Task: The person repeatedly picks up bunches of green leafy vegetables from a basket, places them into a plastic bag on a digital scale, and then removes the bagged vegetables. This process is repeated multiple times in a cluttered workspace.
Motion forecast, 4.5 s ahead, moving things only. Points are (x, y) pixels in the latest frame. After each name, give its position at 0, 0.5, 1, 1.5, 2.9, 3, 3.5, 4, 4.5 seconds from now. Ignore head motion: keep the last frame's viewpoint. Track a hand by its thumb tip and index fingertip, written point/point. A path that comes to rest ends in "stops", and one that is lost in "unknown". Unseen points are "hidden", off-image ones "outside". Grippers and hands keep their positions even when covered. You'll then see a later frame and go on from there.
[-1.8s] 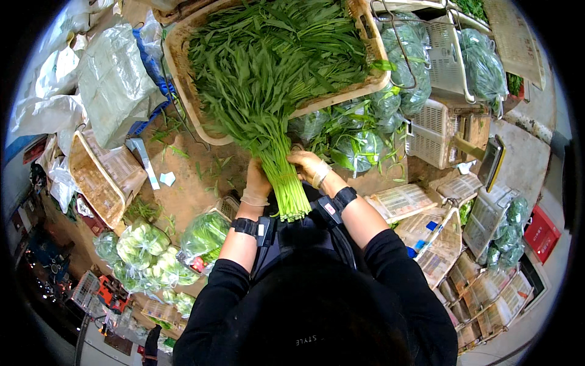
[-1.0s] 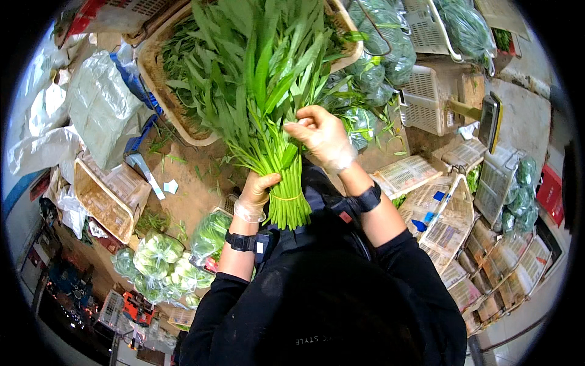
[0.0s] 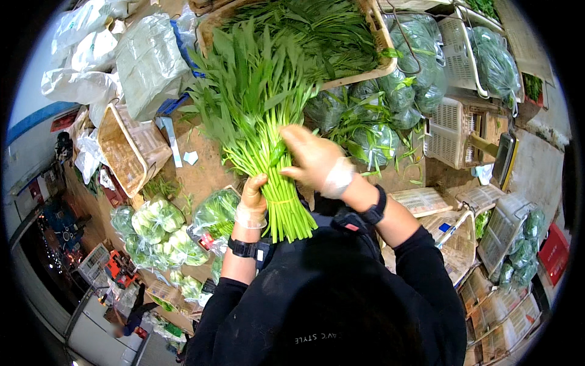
bunch of water spinach: (263, 130) (235, 177) (232, 194) (257, 243) (244, 226) (242, 222) (245, 213) (237, 227) (239, 224)
clear plastic bag of greens: (218, 218) (218, 218) (218, 218) (231, 233) (228, 239) (224, 243) (224, 251) (229, 248) (220, 254)
left hand: (263, 177)/(276, 156) (229, 213)/(253, 193) (210, 255)/(211, 241) (239, 261)/(243, 260) (246, 281)/(253, 278) (241, 286)/(244, 276) (243, 289)/(240, 279) (239, 288)/(237, 275) (247, 296)/(250, 280)
right hand: (291, 166)/(289, 135) (310, 140)/(297, 111) (238, 228)/(222, 212) (239, 249)/(243, 248) (214, 227)/(219, 224) (214, 224)/(219, 222) (218, 221)/(225, 216) (242, 244)/(237, 245) (239, 244)/(233, 242)

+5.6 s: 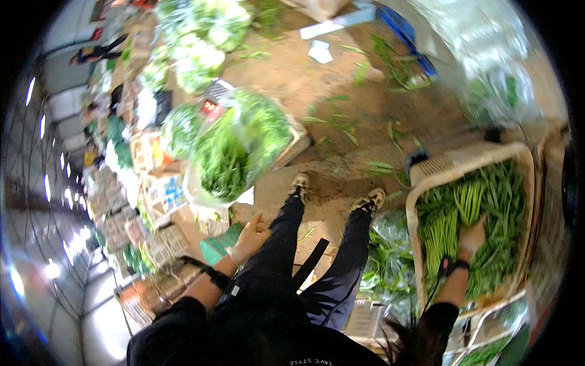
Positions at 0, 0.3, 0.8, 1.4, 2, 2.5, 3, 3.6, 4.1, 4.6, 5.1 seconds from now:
bunch of water spinach: (475, 220) (490, 287) (459, 322) (228, 245) (190, 282) (165, 272) (291, 220) (326, 228) (274, 227) (243, 207) (234, 184)
clear plastic bag of greens: (238, 148) (238, 148) (238, 148) (238, 148) (238, 148) (238, 148) (238, 148) (238, 148) (238, 148) (257, 148) (249, 150)
left hand: (268, 230)/(261, 213) (273, 232)/(268, 220) (271, 239)/(279, 209) (193, 222)/(216, 204) (109, 262)/(135, 231) (122, 294)/(118, 236) (182, 226)/(199, 183) (256, 292)/(269, 256) (211, 198)/(217, 188) (226, 219)/(227, 218) (222, 224)/(226, 222)
right hand: (470, 224)/(490, 209) (497, 303)/(516, 302) outside/(497, 365) (234, 265)/(258, 234) (275, 302)/(289, 254) (177, 284)/(174, 189) (329, 208)/(310, 190) (359, 248)/(345, 230) (291, 226)/(287, 219) (258, 187)/(260, 183) (244, 162)/(249, 158)

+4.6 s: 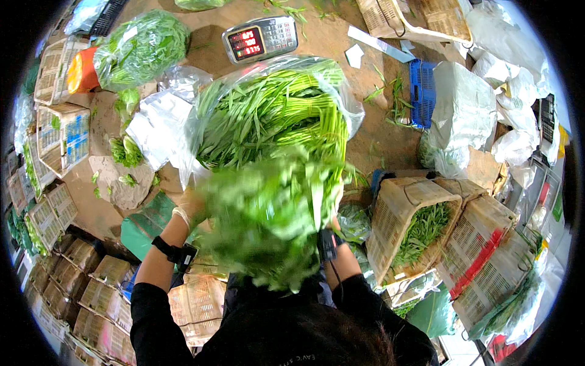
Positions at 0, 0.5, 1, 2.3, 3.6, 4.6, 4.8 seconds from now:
bunch of water spinach: (288, 197) (259, 157) (260, 140) (262, 141) (282, 125) (287, 137) (295, 137)
clear plastic bag of greens: (274, 114) (274, 115) (278, 110) (261, 117) (232, 124) (289, 125) (253, 116)
left hand: (212, 198)/(208, 195) (219, 209)/(219, 203) (231, 225)/(233, 223) (183, 160)/(182, 148) (191, 155)/(212, 140) (170, 169)/(199, 158) (167, 159)/(180, 150)
right hand: (338, 185)/(331, 177) (305, 141)/(298, 135) (293, 127)/(285, 126) (252, 166)/(235, 152) (247, 163)/(240, 151) (258, 154)/(249, 136) (261, 165)/(259, 141)

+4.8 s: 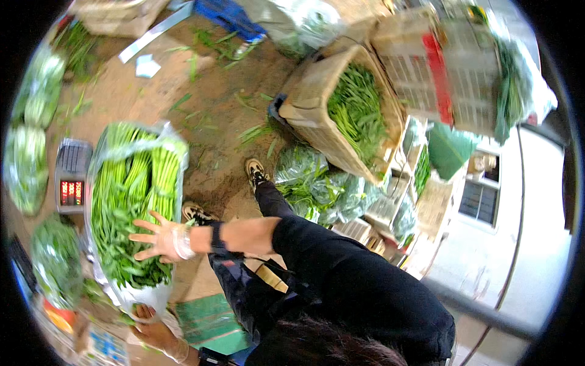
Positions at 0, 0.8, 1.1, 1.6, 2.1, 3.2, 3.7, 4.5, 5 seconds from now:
bunch of water spinach: hidden (354, 141) (404, 147) (427, 151) (428, 156) (387, 146) (368, 181) (202, 259) (165, 232)
left hand: (125, 324)/(124, 307) (273, 214)/(265, 208) (278, 185)/(272, 182) (417, 147)/(416, 154) (397, 178)/(391, 154) (366, 173)/(359, 143) (367, 216)/(390, 176) (140, 287)/(110, 293) (125, 308)/(126, 298)
right hand: (160, 258)/(137, 251) (352, 151)/(352, 145) (441, 165)/(437, 161) (416, 207)/(425, 191) (415, 180)/(408, 170) (399, 151)/(385, 133) (366, 171)/(342, 177) (195, 207)/(185, 208) (161, 201)/(161, 208)

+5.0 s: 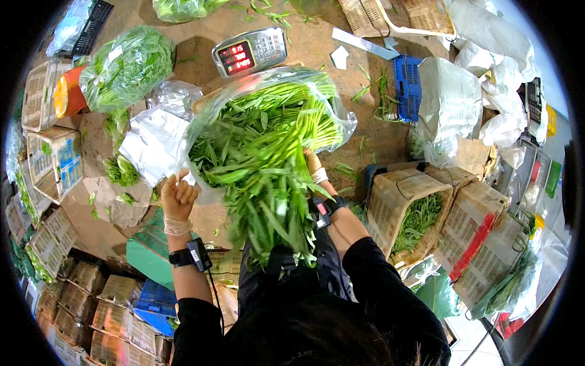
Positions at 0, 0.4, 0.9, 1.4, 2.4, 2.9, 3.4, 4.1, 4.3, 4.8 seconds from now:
bunch of water spinach: (279, 169) (272, 171) (254, 142) (253, 135) (265, 133) (261, 133) (258, 133) (261, 137) stops
clear plastic bag of greens: (265, 128) (260, 128) (247, 125) (257, 126) (258, 126) (249, 130) (247, 128) (258, 133) stops
left hand: (176, 178)/(188, 174) (175, 188)/(187, 187) (163, 182)/(190, 165) (191, 189)/(200, 186) (235, 216)/(232, 217) (196, 209)/(214, 203) (149, 177)/(172, 153) (193, 209)/(201, 201) (200, 208)/(205, 203) (202, 183)/(200, 176)
right hand: (297, 150)/(290, 153) (295, 148)/(294, 147) (276, 113)/(278, 126) (294, 161)/(297, 153) (247, 189)/(248, 183) (236, 186)/(250, 181) (229, 170)/(220, 155) (268, 188)/(266, 173) (302, 196)/(303, 185) (331, 120)/(347, 106)

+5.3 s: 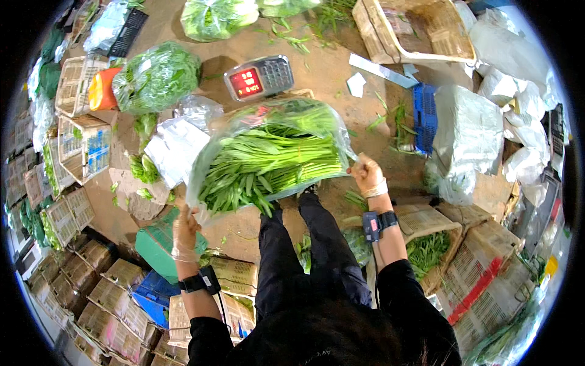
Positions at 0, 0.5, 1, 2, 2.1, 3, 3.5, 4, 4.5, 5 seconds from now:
bunch of water spinach: hidden hidden hidden hidden hidden (408, 267) (400, 263) (420, 291) (409, 259) (411, 258)
left hand: (182, 206)/(194, 209) (249, 190)/(237, 174) (306, 174)/(312, 152) (247, 231)/(240, 221) (265, 222)/(258, 207) (376, 246)/(373, 237) (391, 252)/(398, 248) (413, 288)/(403, 285) (386, 265)/(381, 264) (385, 271)/(383, 258)
right hand: (360, 156)/(360, 165) (348, 140)/(347, 143) (373, 139)/(369, 143) (350, 278)/(347, 281) (336, 287)/(337, 288) (381, 274)/(377, 277) (377, 259)/(377, 254) (395, 290)/(396, 285) (387, 273)/(387, 270) (387, 271)/(387, 271)

